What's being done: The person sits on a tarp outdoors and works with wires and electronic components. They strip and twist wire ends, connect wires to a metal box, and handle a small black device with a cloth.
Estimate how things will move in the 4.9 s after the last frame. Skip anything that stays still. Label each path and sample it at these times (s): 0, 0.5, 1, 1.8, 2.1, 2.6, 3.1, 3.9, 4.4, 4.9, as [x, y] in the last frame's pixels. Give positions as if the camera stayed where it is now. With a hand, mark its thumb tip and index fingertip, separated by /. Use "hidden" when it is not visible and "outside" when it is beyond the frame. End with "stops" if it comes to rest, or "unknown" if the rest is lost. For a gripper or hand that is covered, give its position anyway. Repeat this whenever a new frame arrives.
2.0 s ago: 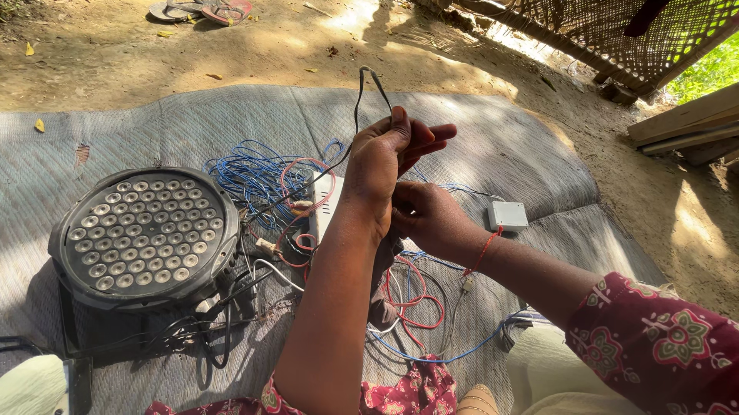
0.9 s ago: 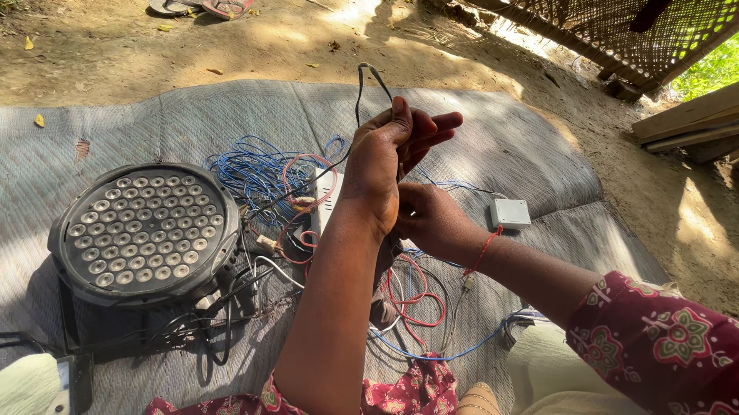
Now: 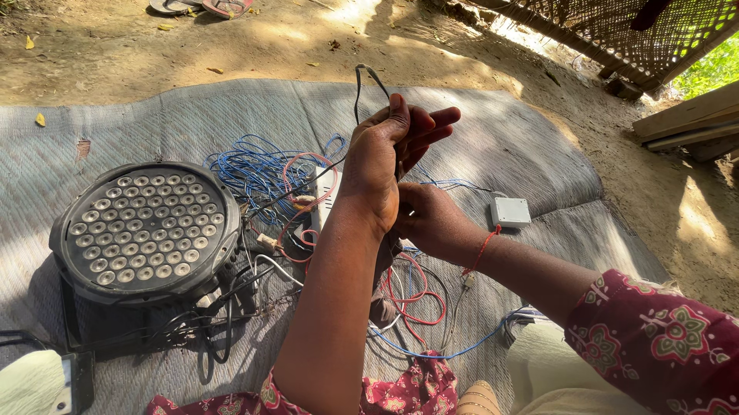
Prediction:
thin black cord: [365, 68] [363, 68] [361, 70] [356, 77] [376, 94] [385, 102] [386, 92] [392, 76] [394, 72] [408, 172]
left hand: [398, 100]/[424, 125] [394, 97]/[421, 121] [395, 103]/[418, 118] [381, 88]/[412, 111] [391, 105]/[414, 123] [388, 110]/[410, 145] [391, 103]/[408, 136] [391, 80]/[414, 120] [383, 74]/[415, 116] [352, 51]/[390, 88]
right hand: [386, 225]/[380, 209] [385, 224]/[382, 210] [386, 226]/[383, 211] [380, 222]/[376, 211] [380, 205]/[386, 215] [384, 205]/[386, 206] [388, 216]/[390, 211] [386, 233]/[393, 217] [389, 230]/[394, 217] [395, 219]/[396, 213]

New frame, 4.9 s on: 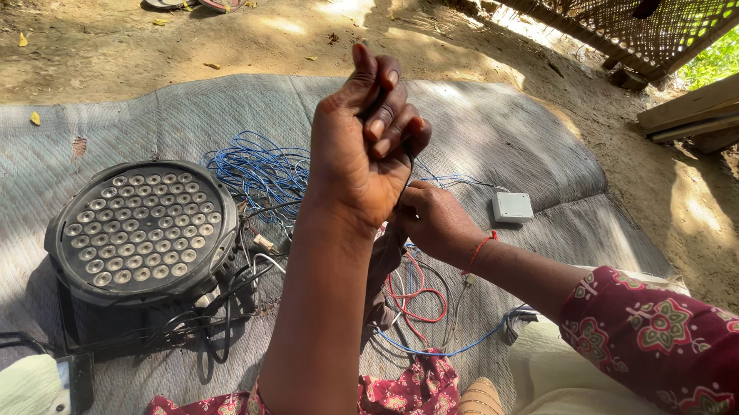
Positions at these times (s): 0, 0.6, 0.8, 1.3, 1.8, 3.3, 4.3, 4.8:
grey metal electronics box: [325, 192] [325, 192] [325, 192] [325, 192] [358, 200] [382, 200] [371, 194] [377, 188]
dark brown cloth: [386, 267] [387, 260] [388, 268] [384, 282] [384, 269] [421, 271] [383, 286] [379, 285]
thin black cord: [408, 167] [421, 120] [412, 125] [354, 114] [422, 162] [478, 110] [452, 183] [452, 183]
left hand: [349, 44]/[389, 82] [363, 55]/[403, 67] [367, 57]/[403, 66] [399, 111]/[417, 122] [371, 184]/[363, 189] [385, 249]/[346, 199] [348, 248]/[345, 223] [353, 244]/[339, 227]
right hand: [395, 215]/[396, 209] [401, 203]/[415, 204] [393, 216]/[410, 214] [384, 233]/[401, 229] [412, 199]/[423, 202] [453, 184]/[461, 186] [364, 207]/[361, 206] [348, 219]/[343, 211]

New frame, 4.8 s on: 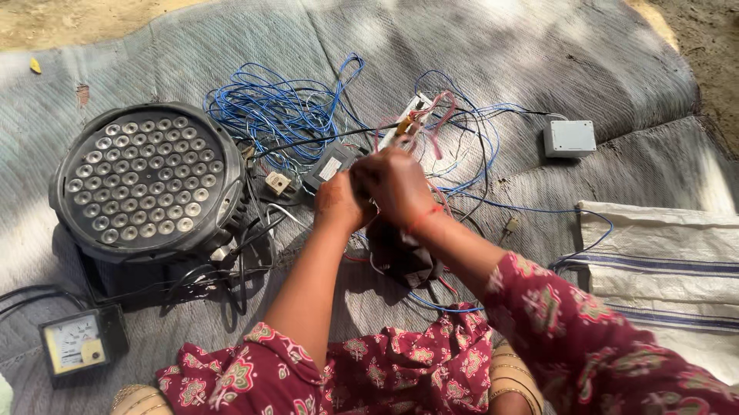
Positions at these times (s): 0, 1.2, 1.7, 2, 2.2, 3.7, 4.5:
grey metal electronics box: [395, 141] [390, 144] [390, 146] [388, 146] [388, 141] [388, 162] [380, 161]
left hand: [372, 202]/[357, 184] [366, 204]/[356, 184] [354, 196]/[359, 163] [360, 200]/[351, 163] [359, 203]/[351, 161] [361, 196]/[357, 167] [362, 193]/[361, 167]
right hand: [364, 177]/[357, 168] [375, 177]/[367, 168] [383, 152]/[381, 146] [386, 151]/[385, 144] [380, 178]/[369, 172] [407, 161]/[401, 149] [397, 172]/[391, 161]

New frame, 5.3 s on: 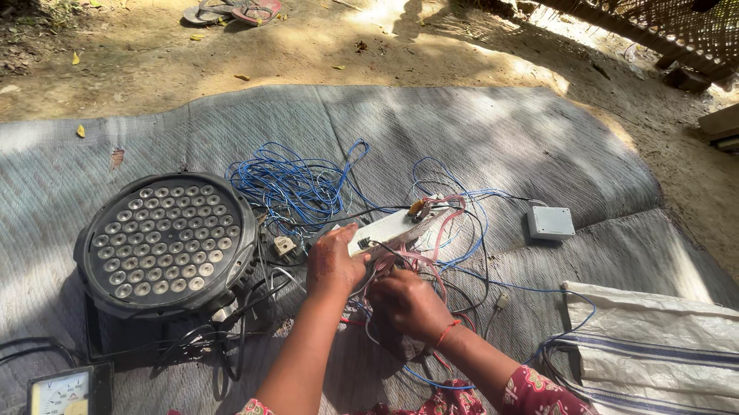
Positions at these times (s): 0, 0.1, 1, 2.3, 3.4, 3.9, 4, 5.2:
grey metal electronics box: [387, 229] [391, 229] [392, 258] [415, 191] [444, 195] [467, 205] [457, 207] [456, 201]
dark brown cloth: [401, 325] [400, 320] [404, 353] stops
left hand: [365, 256]/[354, 225] [371, 257]/[355, 225] [373, 261]/[360, 246] [382, 152]/[375, 151] [374, 161]/[395, 158] [401, 172]/[433, 178] [395, 175]/[422, 177] [438, 190]/[438, 192]
right hand: [378, 301]/[371, 294] [396, 281]/[390, 272] [409, 257]/[405, 265] [500, 195]/[513, 131] [458, 206]/[446, 201] [463, 200]/[454, 190] [462, 199]/[454, 187] [465, 140]/[455, 168]

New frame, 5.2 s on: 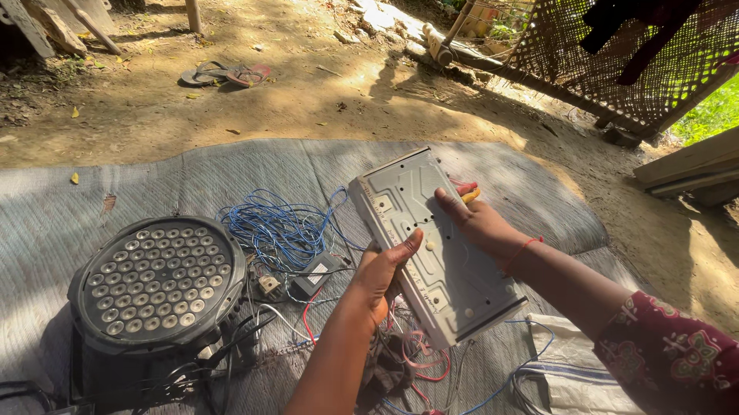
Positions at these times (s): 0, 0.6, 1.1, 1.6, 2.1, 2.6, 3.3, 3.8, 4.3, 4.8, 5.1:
grey metal electronics box: [436, 244] [477, 243] [521, 202] [516, 207] [423, 295] [417, 301] [409, 328] [435, 303] [406, 330] [421, 275] [447, 233]
pink cable with red and yellow plugs: [418, 344] [402, 315] [436, 250] [422, 250] [408, 275] [403, 278] [410, 279] [413, 228] [411, 236] [405, 280] [413, 234]
left hand: [420, 235]/[420, 237] [403, 260]/[407, 267] [448, 261]/[428, 264] [463, 215]/[445, 209] [410, 233]/[391, 212] [405, 220]/[385, 191] [418, 228]/[400, 225] [383, 211]/[367, 199] [399, 183]/[379, 178] [399, 230]/[412, 238] [384, 260]/[384, 266]
right hand: [442, 192]/[435, 216] [483, 189]/[480, 216] [531, 148]/[533, 186] [496, 151]/[515, 152] [401, 252]/[436, 258] [415, 237]/[419, 254] [393, 284]/[401, 272] [404, 278]/[421, 260] [399, 300]/[420, 273] [426, 226]/[444, 247] [474, 176]/[472, 219]

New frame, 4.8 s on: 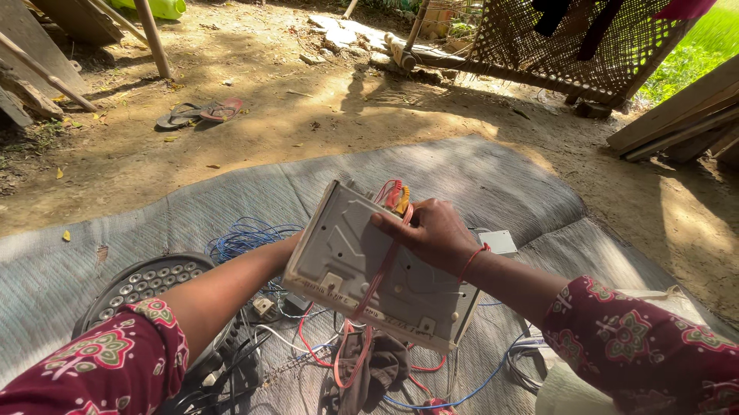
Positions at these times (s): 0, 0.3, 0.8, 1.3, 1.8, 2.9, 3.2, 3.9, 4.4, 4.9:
grey metal electronics box: [383, 267] [404, 225] [445, 213] [438, 246] [415, 278] [431, 267] [443, 280] [437, 237] [465, 250] [436, 296]
pink cable with red and yellow plugs: [379, 277] [379, 232] [409, 220] [409, 248] [389, 283] [383, 285] [396, 294] [402, 230] [432, 257] [406, 293]
left hand: [364, 230]/[380, 236] [354, 261]/[357, 267] [364, 277]/[365, 270] [394, 275]/[385, 266] [372, 269]/[358, 254] [337, 264]/[316, 249] [348, 256]/[331, 249] [297, 311]/[292, 303] [385, 326]/[386, 318] [387, 261]/[384, 250]
right hand: [377, 221]/[403, 239] [416, 168]/[427, 208] [444, 159]/[463, 194] [405, 200]/[444, 220] [382, 239]/[427, 250] [395, 236]/[431, 238] [402, 249]/[443, 253] [442, 181]/[460, 221] [447, 196]/[479, 226] [398, 257]/[431, 262]

